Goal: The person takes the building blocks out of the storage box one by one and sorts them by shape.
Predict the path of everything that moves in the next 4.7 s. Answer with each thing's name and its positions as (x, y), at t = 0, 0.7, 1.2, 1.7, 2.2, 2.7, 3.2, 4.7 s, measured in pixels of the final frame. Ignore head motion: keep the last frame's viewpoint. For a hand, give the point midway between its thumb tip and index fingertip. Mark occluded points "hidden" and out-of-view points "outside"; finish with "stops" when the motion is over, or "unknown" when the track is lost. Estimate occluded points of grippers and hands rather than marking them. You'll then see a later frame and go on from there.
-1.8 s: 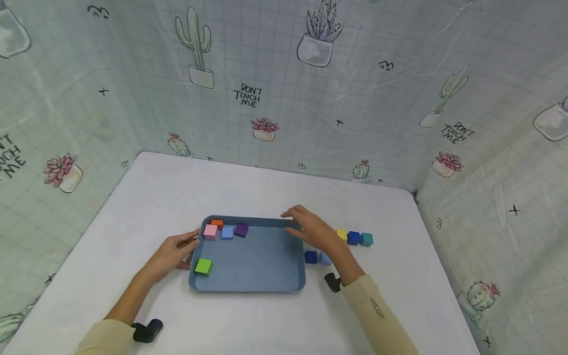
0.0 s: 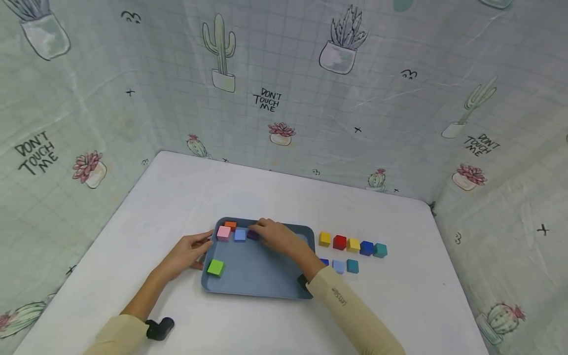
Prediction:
purple cube block: (253, 235) (258, 240) (259, 239) (267, 236) (286, 235) (313, 231) (332, 237) (370, 267)
right hand: (252, 235) (256, 243) (258, 241) (265, 237) (284, 236) (310, 235) (331, 241) (367, 269)

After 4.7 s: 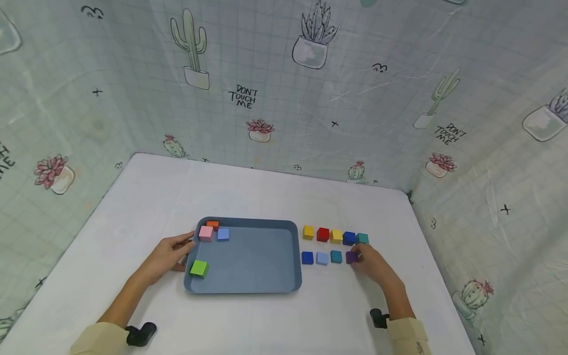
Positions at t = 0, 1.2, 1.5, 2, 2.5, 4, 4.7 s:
right hand: (350, 260) (291, 239) (262, 231) (237, 233) (232, 236) (225, 241) (223, 237)

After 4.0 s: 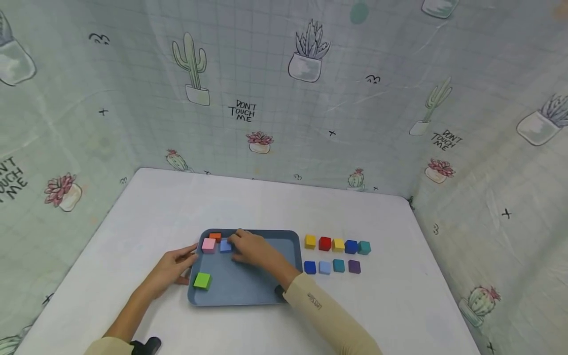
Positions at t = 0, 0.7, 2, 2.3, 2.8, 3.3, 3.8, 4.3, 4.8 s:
light blue cube block: (225, 246) (225, 246) (227, 248) (232, 250) (254, 243) (270, 240) (280, 243) (298, 247) (348, 254)
right hand: (227, 251) (225, 247) (226, 253) (231, 252) (254, 244) (270, 242) (281, 246) (299, 250) (348, 258)

